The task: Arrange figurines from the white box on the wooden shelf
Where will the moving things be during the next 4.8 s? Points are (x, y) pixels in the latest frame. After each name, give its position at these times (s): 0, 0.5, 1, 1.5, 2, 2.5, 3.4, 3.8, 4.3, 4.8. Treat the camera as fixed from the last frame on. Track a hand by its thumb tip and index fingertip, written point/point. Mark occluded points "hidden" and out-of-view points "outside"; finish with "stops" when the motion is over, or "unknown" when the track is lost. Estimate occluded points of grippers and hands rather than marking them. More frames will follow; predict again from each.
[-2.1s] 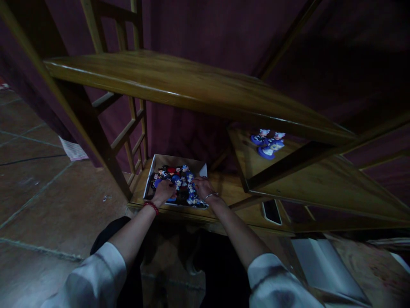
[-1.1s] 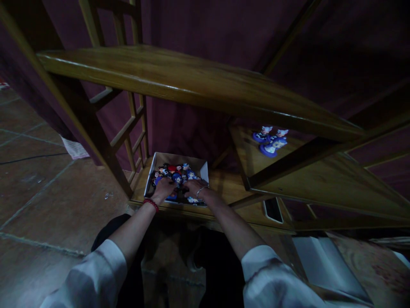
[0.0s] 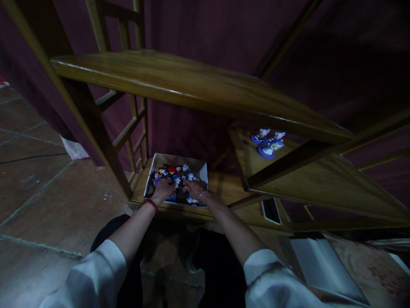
small figurine with blue round base: hidden hidden hidden hidden hidden hidden (177, 178) (179, 176) (182, 171) (180, 172)
left hand: (176, 185)/(177, 187) (177, 185)/(178, 187) (176, 185)/(178, 188) (175, 184)/(177, 187) (176, 185)/(176, 188) (175, 186)/(176, 188) (176, 194)/(175, 197) (176, 195)/(175, 198) (170, 186)/(171, 188) (167, 184)/(168, 185)
right hand: (186, 188)/(183, 186) (186, 187)/(185, 190) (184, 187)/(181, 188) (188, 186)/(184, 185) (187, 184)/(186, 180) (186, 185)/(187, 182) (179, 182)/(175, 173) (179, 181)/(177, 171) (181, 176)/(181, 167) (182, 183)/(179, 182)

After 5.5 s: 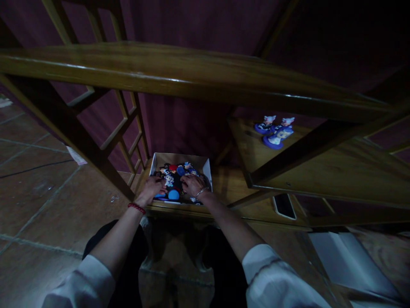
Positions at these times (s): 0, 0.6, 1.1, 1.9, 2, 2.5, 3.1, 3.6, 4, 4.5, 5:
small white and purple figurine: (169, 181) (169, 179) (172, 176) (173, 177) (173, 177) (178, 180) (185, 180) (192, 182) (196, 184) (196, 181) (198, 177)
left hand: (166, 181)/(166, 182) (167, 178)/(167, 179) (170, 177)/(170, 179) (171, 179)/(171, 181) (172, 179)/(172, 181) (177, 181)/(177, 184) (184, 183)/(185, 184) (191, 187)/(192, 187) (193, 188)/(195, 189) (189, 187)/(192, 186) (185, 188)/(187, 187)
right hand: (183, 185)/(181, 182) (178, 193)/(175, 191) (179, 196)/(176, 191) (182, 194)/(180, 190) (180, 194)/(178, 189) (183, 189)/(179, 183) (187, 185)/(188, 182) (193, 187)/(194, 179) (196, 188)/(196, 180) (197, 183)/(197, 177) (199, 181)/(199, 173)

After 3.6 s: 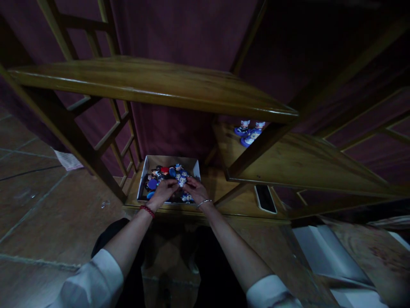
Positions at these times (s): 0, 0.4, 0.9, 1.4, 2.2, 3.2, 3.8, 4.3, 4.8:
small white and purple figurine: (182, 181) (185, 183) (185, 180) (188, 177) stops
left hand: (180, 186)/(182, 186) (183, 187)/(184, 187) (179, 187)/(182, 185) (175, 187)/(178, 187) (183, 192)/(185, 191) (183, 197)/(185, 196) (175, 190)/(178, 187) (174, 190)/(177, 188) (174, 188)/(175, 185)
right hand: (183, 186)/(184, 179) (185, 186)/(186, 180) (187, 182)/(186, 177) (188, 180)/(189, 173) (190, 179)/(190, 173) stops

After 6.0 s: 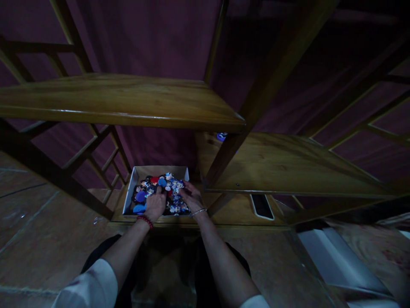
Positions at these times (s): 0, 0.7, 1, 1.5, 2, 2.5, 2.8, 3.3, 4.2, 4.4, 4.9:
left hand: (163, 197)/(166, 196) (163, 198)/(166, 195) (163, 198)/(166, 195) (165, 198)/(167, 194) (160, 194)/(163, 190) (158, 195)/(161, 191) (160, 194)/(163, 192) (161, 196)/(164, 196) (160, 191)/(163, 190) (161, 187)/(161, 182) (162, 187)/(164, 183)

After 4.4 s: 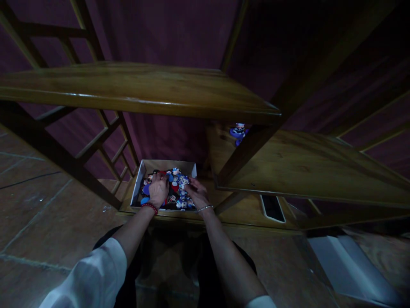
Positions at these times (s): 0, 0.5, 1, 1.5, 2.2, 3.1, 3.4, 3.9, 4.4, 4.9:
small figurine with blue round base: (170, 177) (170, 176) (169, 178) (171, 184) (172, 197) (167, 204) (166, 205) (166, 210) (166, 215) (165, 214)
small white and purple figurine: (184, 181) (185, 182) (185, 181) (189, 181) (185, 186) (184, 187) (183, 186) (184, 189) (185, 192) (188, 190)
left hand: (168, 182)/(169, 177) (169, 182)/(171, 178) (168, 179)/(169, 176) (168, 182)/(170, 182) (172, 192)/(172, 194) (165, 199)/(168, 199) (165, 201)/(169, 200) (164, 206)/(170, 201) (164, 213)/(170, 203) (163, 212)/(170, 206)
right hand: (185, 185)/(187, 178) (185, 185)/(187, 178) (187, 184)/(188, 178) (188, 186)/(191, 177) (183, 194)/(187, 184) (176, 200)/(182, 189) (172, 201)/(178, 190) (171, 207)/(175, 189) (171, 212)/(173, 197) (173, 210)/(176, 196)

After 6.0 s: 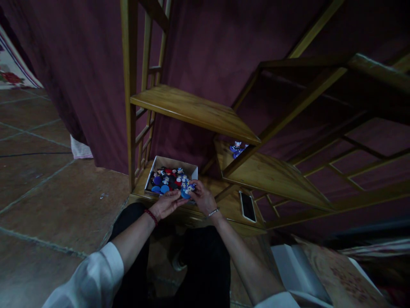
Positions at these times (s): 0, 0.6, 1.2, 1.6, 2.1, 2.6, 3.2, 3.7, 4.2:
small figurine with blue round base: (184, 194) (185, 199) (184, 199) (184, 200) (184, 201) (187, 205) (197, 207) (206, 220) (218, 224)
left hand: (181, 194)/(182, 194) (183, 200)/(180, 200) (183, 201)/(180, 200) (183, 201)/(183, 200) (182, 201)/(181, 201) (185, 201)/(186, 200) (194, 204)/(196, 202) (205, 216)/(207, 215) (215, 221)/(218, 221)
right hand: (189, 193)/(190, 185) (189, 200)/(185, 192) (187, 200)/(182, 192) (187, 202)/(182, 194) (187, 202)/(181, 195) (190, 207)/(186, 194) (198, 209)/(196, 199) (207, 221)/(205, 216) (218, 226)/(214, 222)

